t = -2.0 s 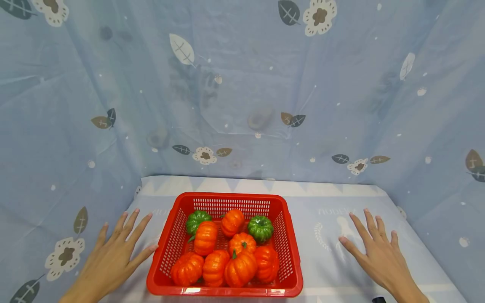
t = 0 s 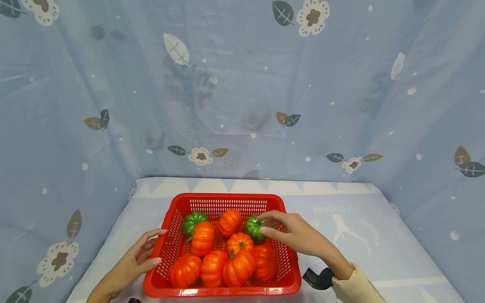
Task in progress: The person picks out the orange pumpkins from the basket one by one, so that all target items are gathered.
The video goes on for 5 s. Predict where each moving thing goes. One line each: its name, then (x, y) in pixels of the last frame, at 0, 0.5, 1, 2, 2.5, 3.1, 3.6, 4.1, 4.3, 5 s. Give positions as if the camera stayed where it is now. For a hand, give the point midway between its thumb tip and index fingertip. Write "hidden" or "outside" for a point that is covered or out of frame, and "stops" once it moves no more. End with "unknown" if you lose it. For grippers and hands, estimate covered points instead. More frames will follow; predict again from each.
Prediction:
orange toy pumpkin: (239, 269) (239, 269) (239, 269) (239, 270) (239, 250) (256, 220) (272, 206) (288, 194) (292, 190) (301, 197)
right hand: (257, 228) (233, 244) (229, 261) (233, 271) (232, 250) (250, 220) (268, 205) (284, 193) (288, 190) (298, 195)

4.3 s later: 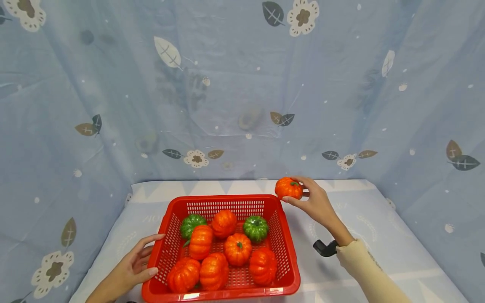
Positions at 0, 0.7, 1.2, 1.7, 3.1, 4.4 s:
orange toy pumpkin: (289, 189) (298, 196) (304, 198) stops
right hand: (285, 189) (295, 194) (301, 197) (302, 196) (246, 193) (188, 239)

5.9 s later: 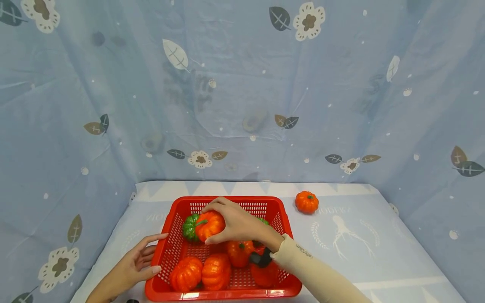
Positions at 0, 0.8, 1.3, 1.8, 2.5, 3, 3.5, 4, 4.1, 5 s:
orange toy pumpkin: (210, 226) (250, 208) (272, 206) (296, 204) (320, 206) (332, 207) stops
right hand: (201, 228) (242, 207) (266, 205) (290, 203) (317, 204) (330, 203) (333, 200) (330, 201) (331, 200) (301, 184)

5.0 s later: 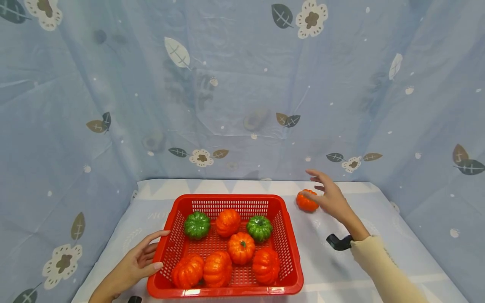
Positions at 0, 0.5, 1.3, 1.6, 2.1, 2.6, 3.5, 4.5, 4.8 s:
orange toy pumpkin: (228, 223) (228, 223) (228, 223) (228, 223) (224, 233) (226, 236) (226, 222) (254, 207) (264, 202)
right hand: (302, 183) (270, 191) (229, 209) (222, 215) (218, 226) (217, 234) (219, 222) (248, 204) (259, 200)

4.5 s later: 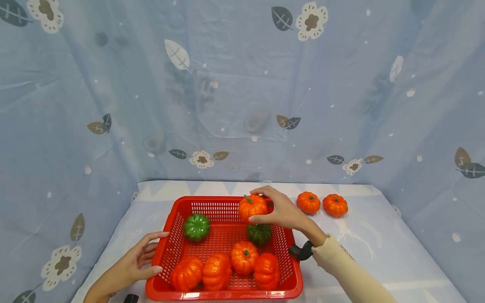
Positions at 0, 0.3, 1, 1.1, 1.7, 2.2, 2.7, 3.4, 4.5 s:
orange toy pumpkin: (253, 209) (263, 204) (291, 203) (296, 202) (334, 203) (355, 204) (363, 206) (361, 207) (359, 208)
right hand: (248, 206) (258, 202) (289, 200) (294, 200) (333, 199) (356, 201) (364, 202) (362, 203) (294, 181)

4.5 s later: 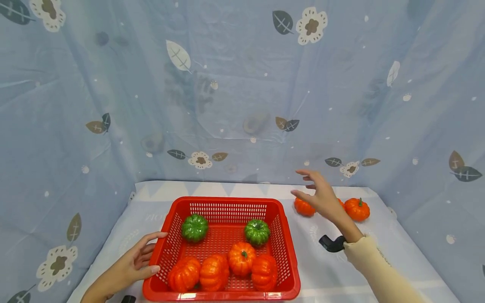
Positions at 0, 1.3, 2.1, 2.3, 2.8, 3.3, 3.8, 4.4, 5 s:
orange toy pumpkin: (242, 258) (242, 258) (240, 255) (238, 254) (238, 255) (236, 244) (237, 227) (247, 215) (268, 212)
right hand: (292, 183) (218, 233) (232, 253) (231, 250) (230, 256) (229, 245) (232, 227) (243, 215) (264, 209)

